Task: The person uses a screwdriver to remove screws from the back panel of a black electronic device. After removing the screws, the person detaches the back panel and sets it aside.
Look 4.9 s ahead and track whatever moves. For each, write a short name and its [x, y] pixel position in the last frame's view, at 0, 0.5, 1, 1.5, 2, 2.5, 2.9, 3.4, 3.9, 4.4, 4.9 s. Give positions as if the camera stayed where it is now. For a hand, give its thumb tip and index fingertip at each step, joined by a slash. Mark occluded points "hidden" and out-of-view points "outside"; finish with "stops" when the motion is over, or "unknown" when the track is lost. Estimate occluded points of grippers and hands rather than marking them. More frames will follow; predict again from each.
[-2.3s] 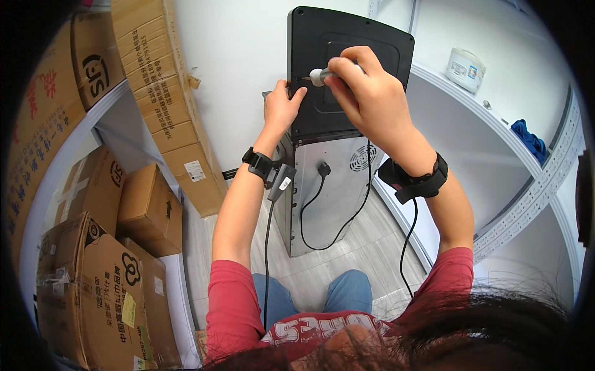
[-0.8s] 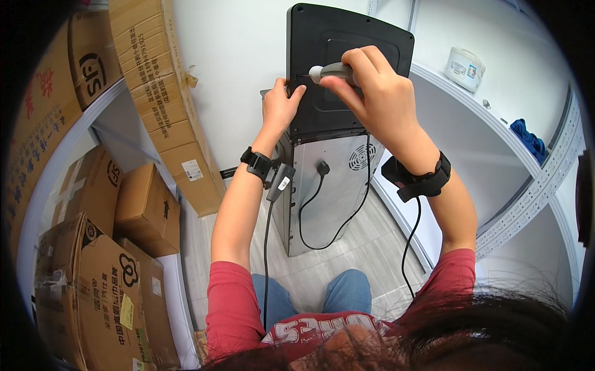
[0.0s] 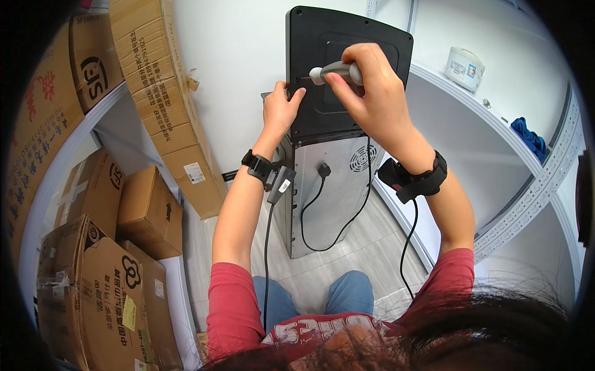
gray and white screwdriver: [332, 74] [328, 78] [327, 78] [328, 77] [336, 73] [344, 83] [345, 83] [341, 80] [340, 83] [341, 83] [335, 80]
right hand: [339, 79]/[344, 55] [325, 84]/[333, 70] [326, 85]/[336, 66] [331, 83]/[338, 68] [327, 77]/[345, 55] [341, 90]/[342, 71] [346, 91]/[348, 70] [341, 87]/[345, 68] [338, 90]/[344, 70] [340, 89]/[346, 71] [329, 86]/[342, 65]

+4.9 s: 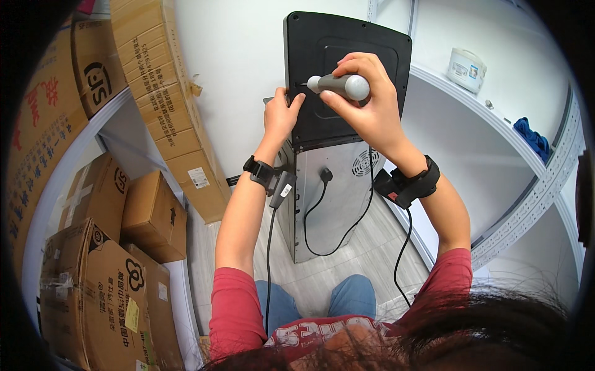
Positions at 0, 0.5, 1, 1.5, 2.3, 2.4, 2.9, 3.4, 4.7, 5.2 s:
gray and white screwdriver: [332, 85] [330, 77] [329, 68] [335, 69] [325, 78] [326, 76] [328, 75] [330, 81] [346, 86] [361, 115]
right hand: [326, 91]/[338, 70] [328, 78]/[336, 60] [333, 68]/[346, 47] [335, 66]/[351, 49] [325, 88]/[329, 62] [326, 87]/[329, 60] [332, 77]/[337, 55] [323, 82]/[331, 63] [348, 91]/[351, 71] [366, 123]/[380, 105]

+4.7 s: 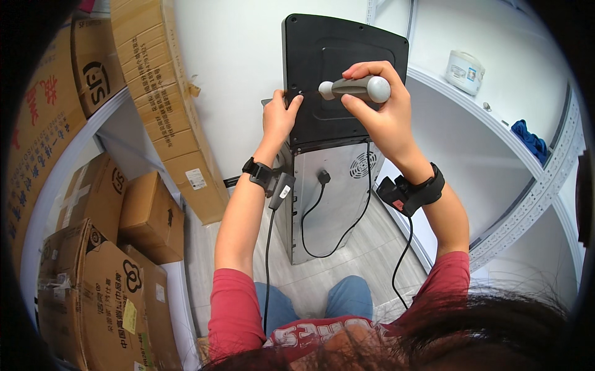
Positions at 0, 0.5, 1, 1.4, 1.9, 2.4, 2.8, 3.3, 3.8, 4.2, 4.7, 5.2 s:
gray and white screwdriver: [347, 89] [362, 117] [343, 149] [348, 156] [348, 163] [340, 162] [341, 162] [336, 159] [334, 153] [333, 152] [333, 144] [334, 143]
left hand: [300, 96]/[285, 95] [293, 96]/[284, 100] [281, 121]/[285, 133] [287, 125]/[288, 130] [265, 135]/[271, 135] [290, 146]/[281, 133] [298, 141]/[286, 132] stops
right hand: [349, 94]/[352, 74] [366, 125]/[380, 108] [346, 161]/[359, 143] [348, 169]/[361, 152] [347, 175]/[360, 159] [337, 175]/[350, 159] [337, 177]/[351, 161] [334, 174]/[342, 161] [334, 165]/[342, 149] [336, 158]/[343, 144] [337, 145]/[343, 132] [335, 145]/[343, 130]

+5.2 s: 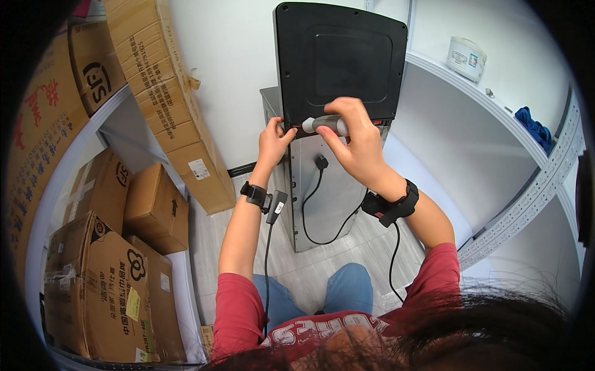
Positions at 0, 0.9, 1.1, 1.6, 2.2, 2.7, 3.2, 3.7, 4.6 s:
gray and white screwdriver: [322, 125] [318, 124] [320, 127] [322, 136] [319, 135] [317, 129] [323, 135] [321, 147] [322, 139]
right hand: [323, 127]/[330, 112] [318, 135]/[325, 115] [317, 136]/[322, 117] [321, 146]/[329, 130] [326, 145]/[322, 127] [315, 140]/[318, 118] [326, 146]/[328, 127] [336, 165]/[326, 159] [329, 156]/[327, 143]

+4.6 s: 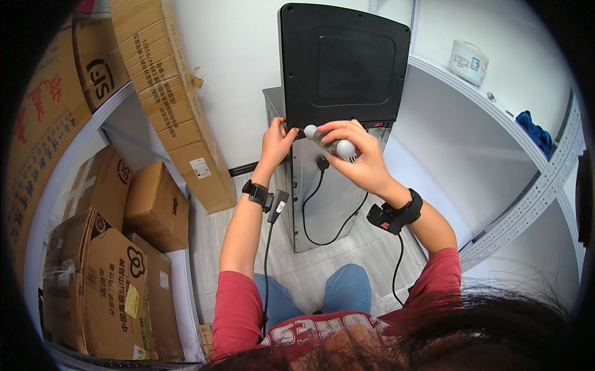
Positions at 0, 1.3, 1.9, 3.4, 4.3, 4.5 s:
gray and white screwdriver: [324, 139] [321, 172] [352, 170] [430, 140] [429, 140] [434, 145]
left hand: [296, 128]/[285, 121] [283, 135]/[285, 130] [298, 138]/[306, 135] [369, 133]/[380, 111] [369, 133]/[381, 112] [377, 133]/[380, 112]
right hand: [331, 156]/[329, 143] [328, 195]/[320, 174] [356, 187]/[347, 167] [427, 148]/[432, 134] [427, 149]/[433, 136] [432, 154]/[439, 141]

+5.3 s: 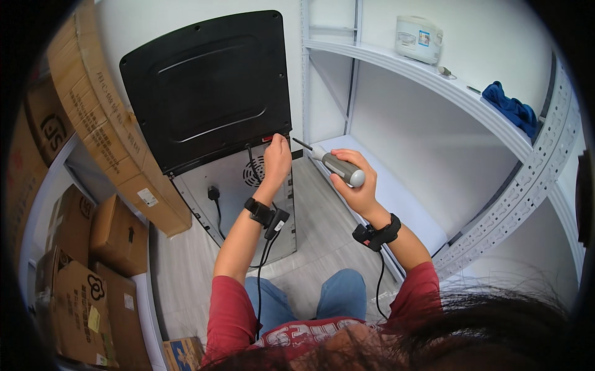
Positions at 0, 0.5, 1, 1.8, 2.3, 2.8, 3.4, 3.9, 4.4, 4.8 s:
gray and white screwdriver: [332, 162] [333, 164] [339, 133] [322, 99] [320, 97] [311, 84] [318, 79] [312, 78] stops
left hand: [282, 138]/[282, 141] [286, 141]/[292, 146] [272, 111]/[273, 82] [278, 109]/[274, 84] [272, 114]/[275, 84] [272, 113]/[274, 84] [280, 110]/[275, 85] stops
right hand: [331, 174]/[337, 155] [329, 176]/[337, 160] [333, 151]/[347, 131] [319, 112]/[329, 92] [317, 109]/[327, 89] [309, 95]/[320, 75] [322, 91]/[332, 70] [317, 86]/[328, 69] [311, 93]/[317, 73] [301, 82]/[316, 70]

